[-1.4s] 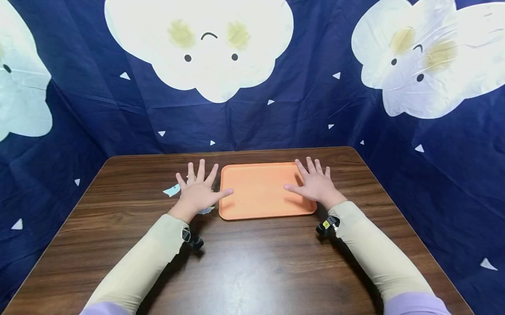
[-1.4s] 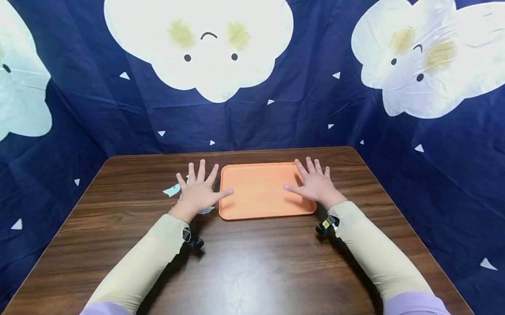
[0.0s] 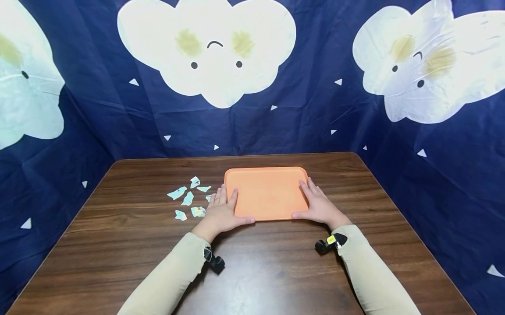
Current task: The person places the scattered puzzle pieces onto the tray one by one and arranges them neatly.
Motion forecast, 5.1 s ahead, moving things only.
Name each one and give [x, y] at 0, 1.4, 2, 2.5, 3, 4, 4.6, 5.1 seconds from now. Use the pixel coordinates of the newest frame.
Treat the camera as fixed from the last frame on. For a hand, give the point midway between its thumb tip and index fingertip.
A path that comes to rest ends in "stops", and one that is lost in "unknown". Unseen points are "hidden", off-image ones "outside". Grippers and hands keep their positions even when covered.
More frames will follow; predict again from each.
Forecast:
light blue puzzle piece: [178, 192] [178, 192] [179, 193] [179, 193] [179, 193] [187, 187] [206, 183] [222, 180]
left hand: [238, 203] [169, 187] [167, 194] [168, 195] [169, 194] [177, 188] [195, 184] [214, 181]

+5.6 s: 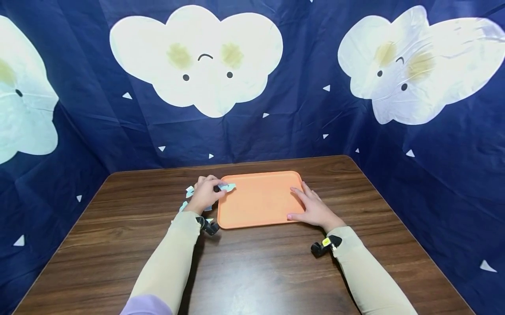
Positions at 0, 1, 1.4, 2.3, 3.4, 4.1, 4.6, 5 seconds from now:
blue and white puzzle piece with dark spot: [190, 191] [190, 191] [190, 191] [190, 191] [190, 191] [200, 187] [216, 184] [228, 184]
left hand: [220, 189] [225, 187] [224, 184] [180, 185] [179, 193] [190, 188] [206, 186] [219, 184]

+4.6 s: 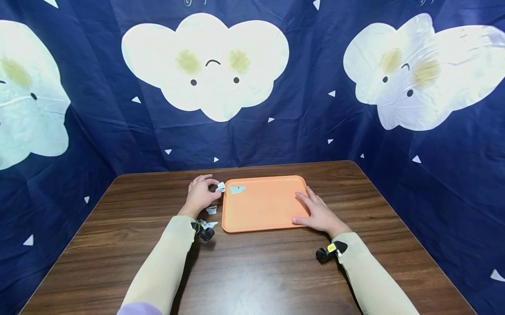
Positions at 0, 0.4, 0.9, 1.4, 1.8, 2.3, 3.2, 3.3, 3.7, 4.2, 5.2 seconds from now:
blue and white puzzle piece with dark spot: [221, 187] [233, 187] [242, 187] [249, 187] stops
left hand: [211, 189] [224, 187] [234, 188] [241, 188] [243, 191] [243, 191] [234, 183] [231, 182] [215, 185] [207, 195] [197, 202]

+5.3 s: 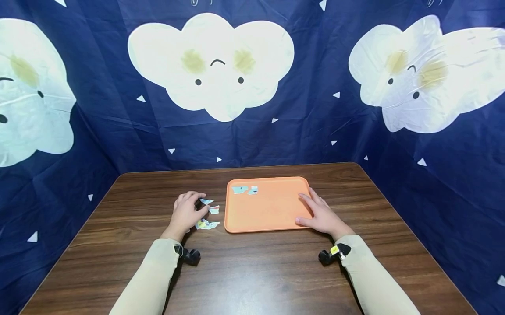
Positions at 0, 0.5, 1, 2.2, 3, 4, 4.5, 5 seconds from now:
plain light blue puzzle piece: [192, 210] [192, 210] [192, 209] [191, 209] [193, 208] [215, 197] [233, 193] [249, 191]
left hand: [199, 202] [196, 202] [189, 206] [184, 211] [184, 211] [208, 199] [225, 195] [238, 192]

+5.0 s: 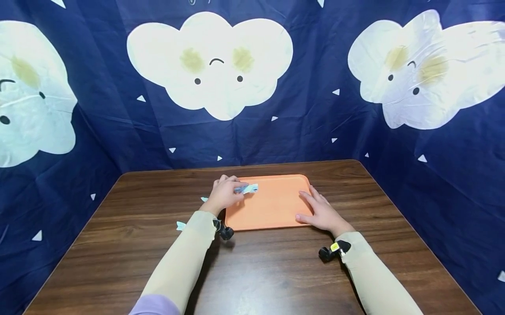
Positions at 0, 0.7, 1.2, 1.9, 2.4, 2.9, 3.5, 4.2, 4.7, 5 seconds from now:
plain light blue puzzle piece: [249, 189] [256, 190] [257, 188] [266, 187] stops
left hand: [239, 190] [249, 188] [248, 196] [258, 191] [262, 190] [263, 189] [259, 188] [254, 189] [260, 188] [259, 187]

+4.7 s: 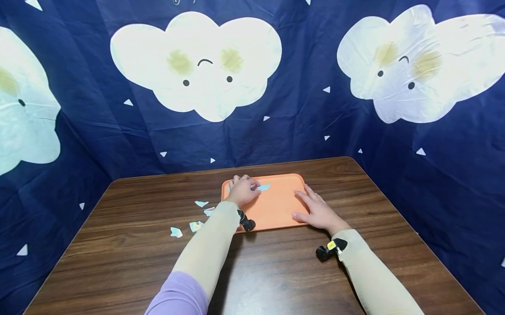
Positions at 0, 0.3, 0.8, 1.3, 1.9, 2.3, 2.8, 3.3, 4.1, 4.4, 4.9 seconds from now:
small pale blue puzzle piece: [176, 232] [176, 232] [176, 232] [176, 232] [176, 232] [176, 232] [176, 232] [176, 231] [175, 227] [176, 224] [188, 213]
left hand: [254, 189] [253, 188] [249, 182] [223, 191] [181, 207] [171, 214] [168, 227] [166, 234] [166, 230] [168, 228] [180, 216]

